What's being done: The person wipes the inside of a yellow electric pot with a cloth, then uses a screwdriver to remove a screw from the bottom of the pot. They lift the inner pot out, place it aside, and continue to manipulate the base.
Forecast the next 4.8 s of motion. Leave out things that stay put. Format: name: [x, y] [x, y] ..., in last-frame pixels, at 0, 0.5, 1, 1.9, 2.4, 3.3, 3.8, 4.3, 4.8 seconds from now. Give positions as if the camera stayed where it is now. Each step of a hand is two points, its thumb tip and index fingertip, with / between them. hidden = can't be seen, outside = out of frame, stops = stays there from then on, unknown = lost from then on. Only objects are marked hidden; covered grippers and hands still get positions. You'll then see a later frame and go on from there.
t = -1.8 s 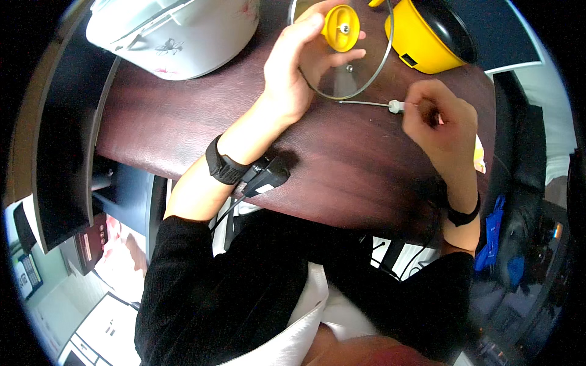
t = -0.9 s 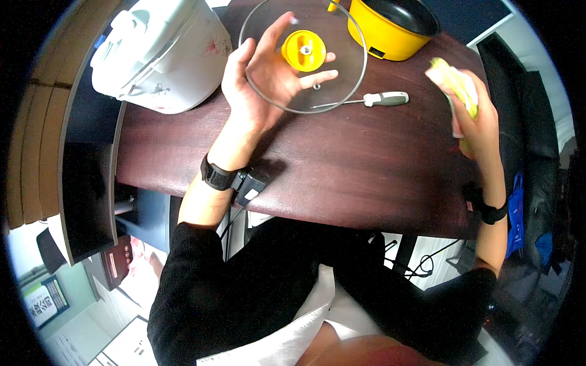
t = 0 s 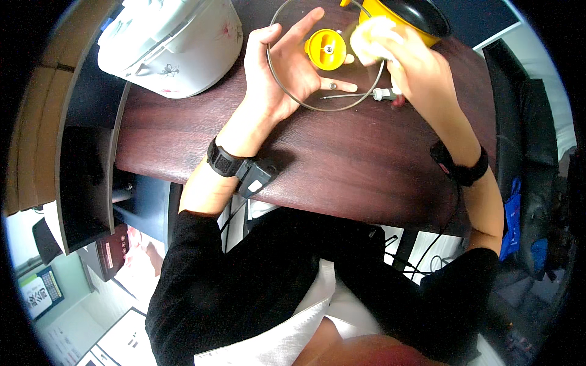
glass lid with yellow knob: [326, 50] [322, 47] [337, 44] [315, 42] [304, 34] [331, 32] [323, 26] [327, 22] [316, 31]
green and white cloth: [374, 41] [298, 93] [364, 26] [294, 85] [343, 53] [302, 74] [383, 103] [463, 128] [474, 140]
left hand: [274, 17]/[330, 15] [272, 18]/[331, 22] [272, 16]/[326, 13] [262, 24]/[309, 16] [245, 19]/[295, 4] [266, 22]/[309, 17] [243, 13]/[294, 2] [323, 30]/[309, 7] [314, 57]/[310, 25]
right hand: [392, 60]/[376, 38] [320, 106]/[298, 101] [370, 48]/[353, 27] [309, 101]/[293, 89] [354, 64]/[339, 47] [303, 83]/[287, 69] [379, 96]/[376, 82] [460, 121]/[465, 114] [472, 129]/[477, 121]

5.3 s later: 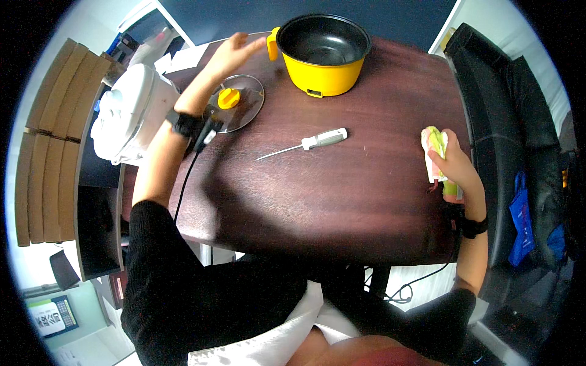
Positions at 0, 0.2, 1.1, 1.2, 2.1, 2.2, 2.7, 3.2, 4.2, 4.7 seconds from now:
green and white cloth: [437, 157] [438, 159] [401, 100] [403, 105] [434, 168] [395, 191] [387, 163] [375, 135] [395, 87] [385, 153]
yellow electric pot: [323, 55] [323, 54] [380, 113] [390, 118] [402, 133] [401, 132] [394, 121] [386, 111] [384, 115] [384, 108]
left hand: [261, 44]/[245, 35] [281, 29]/[274, 20] [406, 73]/[378, 63] [426, 80]/[396, 70] [454, 117]/[427, 100] [451, 117]/[424, 100] [415, 77]/[393, 76] [397, 66]/[376, 60] [395, 64]/[383, 69] [391, 56]/[372, 62]
right hand: [433, 151]/[445, 131] [433, 163]/[444, 135] [416, 116]/[419, 95] [412, 114]/[413, 96] [393, 152]/[398, 151] [377, 158]/[374, 154] [365, 116]/[361, 125] [382, 145]/[378, 134] [403, 86]/[400, 69] [376, 146]/[379, 149]

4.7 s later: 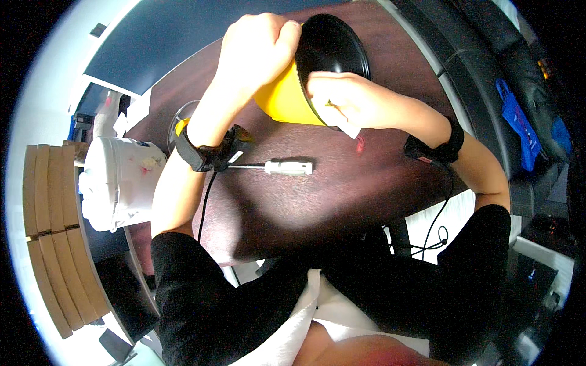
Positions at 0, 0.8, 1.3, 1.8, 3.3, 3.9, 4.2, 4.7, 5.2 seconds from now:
green and white cloth: [337, 114] [345, 77] [326, 111] [342, 39] [356, 129] [342, 121] [369, 53] [324, 52] [311, 61]
yellow electric pot: [309, 73] [306, 73] [291, 90] [317, 80] [313, 90] [314, 87] [311, 84] stops
left hand: [294, 22]/[284, 37] [280, 26]/[270, 43] [294, 25]/[281, 41] [304, 25]/[293, 39] [307, 41]/[294, 51] [297, 39]/[282, 55] [288, 37]/[275, 53] [295, 39]/[282, 54] [289, 40]/[276, 55]
right hand: [324, 112]/[329, 113] [360, 79]/[349, 79] [308, 58]/[301, 47] [346, 34]/[346, 32] [313, 95]/[305, 95] [330, 120]/[318, 111] [316, 66]/[305, 47] [311, 75]/[320, 73] [319, 109]/[315, 105]

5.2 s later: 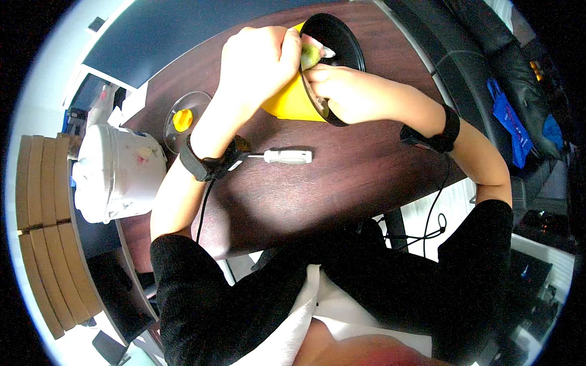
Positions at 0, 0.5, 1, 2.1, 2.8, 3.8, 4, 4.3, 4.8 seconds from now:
green and white cloth: [313, 52] [321, 39] [332, 87] [332, 51] [313, 53] [337, 36] [318, 58] [292, 69] [352, 38]
yellow electric pot: [311, 73] [313, 73] [312, 72] [321, 74] [314, 74] [313, 70] [308, 70] [294, 71] [268, 71]
left hand: [297, 30]/[282, 44] [298, 30]/[285, 48] [298, 28]/[281, 46] [306, 36]/[290, 53] [299, 34]/[283, 51] [285, 33]/[274, 50] [271, 36]/[263, 55] [246, 47]/[240, 64] [220, 62]/[226, 78]
right hand: [320, 98]/[315, 95] [320, 25]/[310, 22] [339, 103]/[332, 100] [315, 60]/[312, 70] [310, 93]/[310, 98] [291, 58]/[292, 58] [304, 101]/[302, 102] [279, 108]/[273, 110] [425, 13]/[408, 8]

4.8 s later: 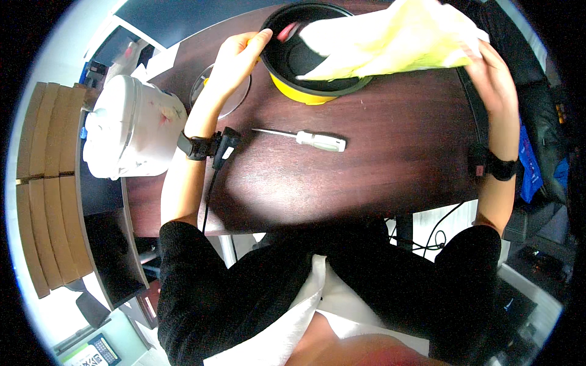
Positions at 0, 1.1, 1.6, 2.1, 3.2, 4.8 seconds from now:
glass lid with yellow knob: [221, 91] [221, 91] [222, 88] [198, 67] [309, 46] [264, 54]
green and white cloth: [398, 41] [418, 96] stops
yellow electric pot: [316, 55] [304, 62] stops
left hand: [268, 36]/[269, 52] [225, 86]/[222, 79] [219, 80]/[211, 76] [189, 56]/[179, 59] [290, 28]/[288, 18] [162, 149]/[151, 139]
right hand: [473, 36]/[457, 28] [374, 144]/[378, 135] [345, 152]/[350, 137] [341, 153]/[349, 139] [337, 153]/[346, 141] [348, 153]/[357, 136]

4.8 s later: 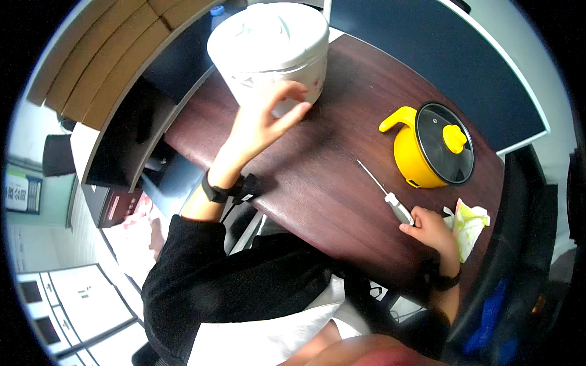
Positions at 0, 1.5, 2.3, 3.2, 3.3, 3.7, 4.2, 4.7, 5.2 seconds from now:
glass lid with yellow knob: [446, 143] [432, 91] hidden hidden hidden hidden hidden hidden hidden
yellow electric pot: [428, 148] [420, 117] [388, 104] [384, 95] [384, 94] [384, 97] [385, 98] [388, 101] [399, 113]
screwdriver with gray and white handle: [391, 199] [473, 213] [432, 198] [422, 172] [421, 172] [421, 171] [420, 170] [421, 171] [424, 180]
left hand: [307, 108]/[307, 91] [419, 102]/[425, 82] [372, 59]/[377, 70] [352, 55]/[362, 62] [351, 54]/[361, 60] [368, 50]/[368, 53] [373, 53]/[373, 54] [396, 66]/[385, 58] [422, 102]/[411, 66]
right hand: [401, 229]/[414, 223] [454, 210]/[450, 215] [423, 198]/[420, 196] [422, 170]/[411, 165] [420, 170]/[412, 165] [415, 173]/[413, 167] [416, 172]/[412, 165] [414, 175]/[417, 168] [414, 185]/[420, 178]

